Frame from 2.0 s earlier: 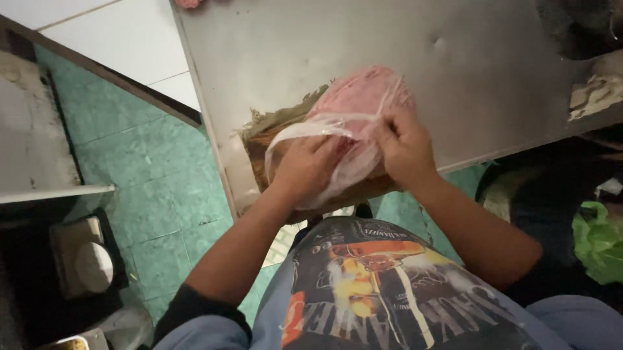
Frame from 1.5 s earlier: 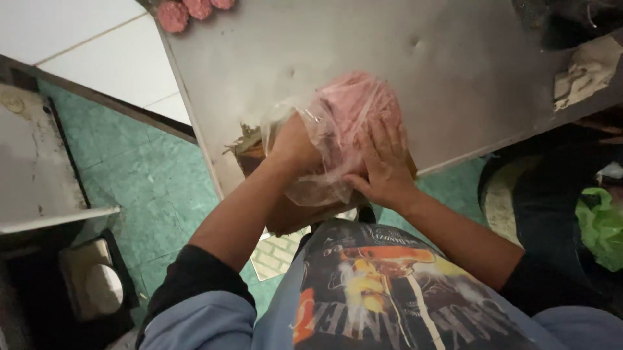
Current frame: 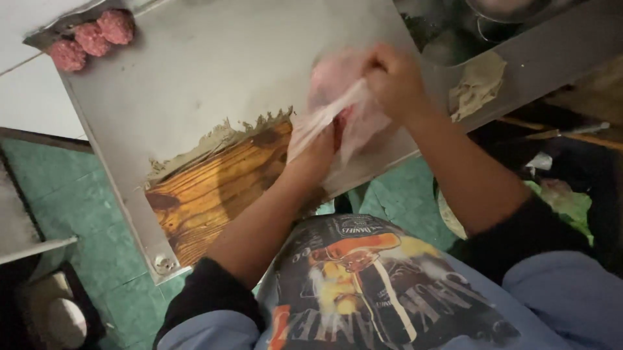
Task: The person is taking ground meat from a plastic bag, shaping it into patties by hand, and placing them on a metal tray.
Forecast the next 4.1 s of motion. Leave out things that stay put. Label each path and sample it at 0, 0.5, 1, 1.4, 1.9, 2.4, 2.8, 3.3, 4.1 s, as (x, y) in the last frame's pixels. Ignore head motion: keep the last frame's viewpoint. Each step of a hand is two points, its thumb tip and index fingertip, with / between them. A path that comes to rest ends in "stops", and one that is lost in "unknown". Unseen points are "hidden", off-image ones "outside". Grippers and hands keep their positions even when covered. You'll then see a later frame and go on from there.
plastic bag of ground meat: (346, 107) (352, 94) (348, 96) (354, 80) (348, 93) (346, 88) (345, 88) (351, 91) (351, 91)
ground meat ball: hidden hidden hidden (339, 115) (397, 105) (390, 107) (392, 103) (386, 105) (377, 122)
left hand: (328, 135)/(327, 110) (353, 117)/(344, 120) (331, 132)/(330, 126) (330, 103)/(340, 99) (367, 128)/(366, 102) (366, 139)/(362, 130) (369, 125)/(365, 112) (367, 116)/(367, 106) (394, 127)/(387, 90)
right hand: (367, 70)/(367, 73) (340, 168)/(331, 157) (356, 145)/(345, 115) (367, 93)/(349, 88) (415, 73)/(386, 79) (405, 75)/(379, 81) (407, 74)/(381, 78) (405, 74)/(382, 83) (390, 79)/(358, 81)

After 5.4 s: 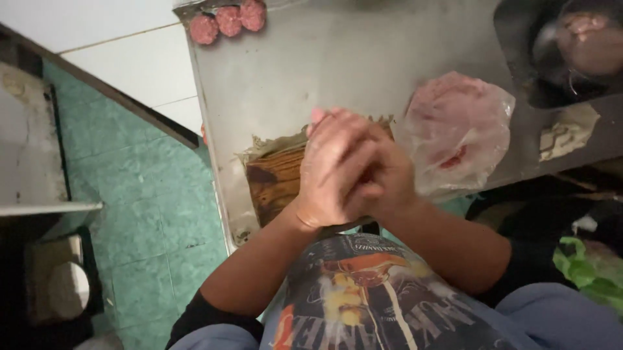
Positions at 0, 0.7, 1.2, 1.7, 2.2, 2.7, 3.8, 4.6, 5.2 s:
plastic bag of ground meat: (456, 128) (456, 128) (427, 125) (406, 130) (465, 119) (465, 119) (465, 119) (465, 119) (460, 109)
ground meat ball: (355, 165) (439, 181) (505, 186) (506, 182) (469, 174) (465, 150) (383, 159) (277, 13) (277, 13)
left hand: (379, 181)/(358, 139) (490, 191)/(487, 159) (446, 160)/(435, 162) (392, 157)/(389, 157) (488, 181)/(499, 164) (515, 159)/(503, 142) (385, 146)/(381, 127) (339, 68)/(337, 50) (431, 138)/(432, 118)
right hand: (367, 136)/(335, 110) (481, 144)/(438, 143) (553, 160)/(514, 161) (545, 155)/(511, 160) (492, 138)/(461, 145) (502, 118)/(465, 125) (425, 167)/(403, 127) (479, 165)/(456, 166) (494, 119)/(459, 102)

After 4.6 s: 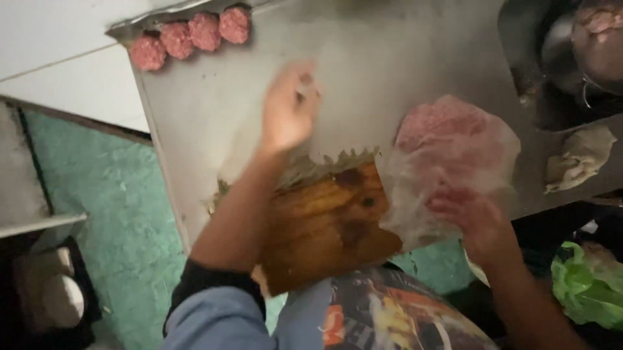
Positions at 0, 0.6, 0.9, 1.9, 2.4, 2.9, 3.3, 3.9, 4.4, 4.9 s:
plastic bag of ground meat: (451, 160) (463, 141) (461, 129) (477, 150) (479, 156) (518, 165) stops
ground meat ball: hidden hidden hidden hidden (420, 168) (431, 155) (419, 155) (418, 157) (402, 155) (494, 212)
left hand: (314, 93)/(309, 71) (422, 167)/(423, 144) (447, 166)/(447, 138) (424, 183)/(420, 164) (408, 177)/(405, 159) (439, 178)/(443, 147) (429, 172)/(418, 134) (427, 171)/(422, 142) (405, 170)/(405, 138) (528, 221)/(524, 183)
right hand: (475, 201)/(450, 196) (493, 165)/(453, 132) (493, 168)/(461, 129) (472, 180)/(438, 147) (446, 177)/(433, 154) (422, 177)/(444, 127) (434, 170)/(436, 151) (434, 176)/(441, 157) (443, 170)/(436, 155) (515, 157)/(472, 163)

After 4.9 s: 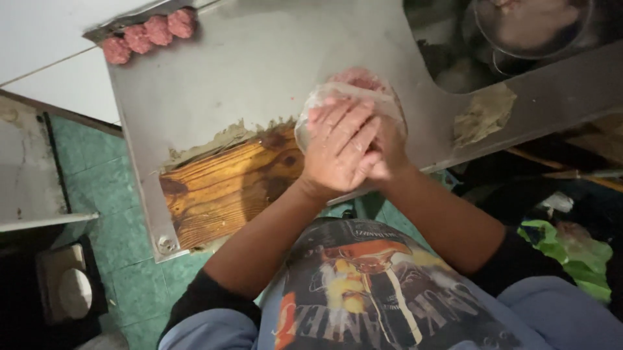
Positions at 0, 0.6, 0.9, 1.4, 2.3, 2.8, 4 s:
ground meat ball: (356, 144) (356, 126) (348, 140) (336, 139) (335, 147) (345, 146) (356, 128)
left hand: (376, 147)/(363, 112) (355, 125)/(357, 94) (351, 125)/(355, 104) (356, 118)/(349, 98) (349, 148)/(345, 125) (366, 158)/(361, 123) (324, 119)/(341, 88)
right hand: (374, 99)/(340, 106) (338, 119)/(339, 105) (342, 117)/(334, 110) (374, 94)/(317, 103) (362, 98)/(323, 110) (370, 99)/(331, 115) (385, 99)/(343, 98)

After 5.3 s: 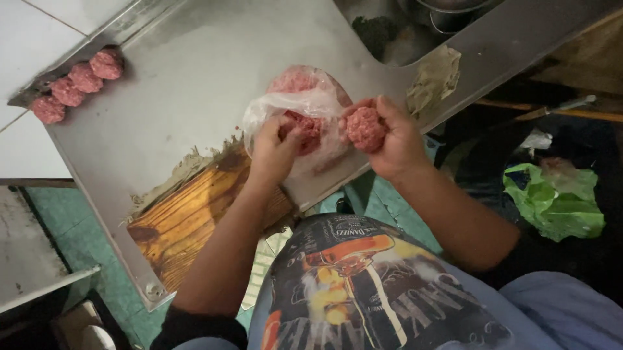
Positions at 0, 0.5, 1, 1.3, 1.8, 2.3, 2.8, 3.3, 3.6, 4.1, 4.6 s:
plastic bag of ground meat: (300, 115) (300, 115) (300, 115) (300, 115) (300, 115) (300, 115) (307, 105) (305, 93) (305, 95) (308, 94) (300, 91)
ground meat ball: (365, 128) (328, 157) (283, 159) (236, 148) (115, 71) (139, 55) stops
left hand: (298, 135)/(291, 131) (346, 171)/(325, 137) (276, 162)/(253, 128) (225, 139)/(234, 127) (158, 61)/(137, 41) (228, 142)/(227, 125) (319, 149)/(302, 120) (331, 131)/(328, 109) (328, 141)/(321, 115) (323, 148)/(317, 135) (309, 127)/(313, 106)
right hand: (383, 98)/(357, 108) (343, 110)/(302, 120) (291, 121)/(280, 136) (240, 181)/(227, 134) (407, 191)/(405, 172) (360, 162)/(379, 134) (335, 120)/(344, 105) (341, 114)/(350, 71) (340, 117)/(352, 70) (304, 115)/(299, 114) (328, 82)/(302, 113)

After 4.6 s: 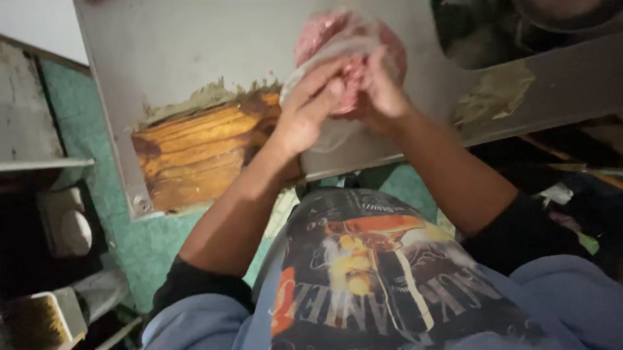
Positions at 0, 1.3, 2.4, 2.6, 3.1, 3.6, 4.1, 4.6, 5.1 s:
plastic bag of ground meat: (346, 51) (320, 53) (320, 53) (320, 53) (320, 53) (320, 53) (336, 52) (353, 62) (347, 62)
ground meat ball: (349, 86) (354, 92) (340, 124) (319, 102) (227, 23) outside stops
left hand: (341, 93)/(353, 72) (327, 66)/(360, 42) (378, 130)/(368, 82) (331, 131)/(340, 91) (244, 23)/(242, 21) outside (343, 113)/(348, 105) (337, 114)/(338, 109) (362, 125)/(374, 100)
right hand: (379, 51)/(338, 76) (391, 53)/(349, 63) (317, 63)/(356, 55) (306, 59)/(305, 41) (347, 115)/(327, 91) (432, 147)/(414, 138) (401, 60)/(369, 52) (374, 140)/(379, 122) (381, 140)/(388, 132)

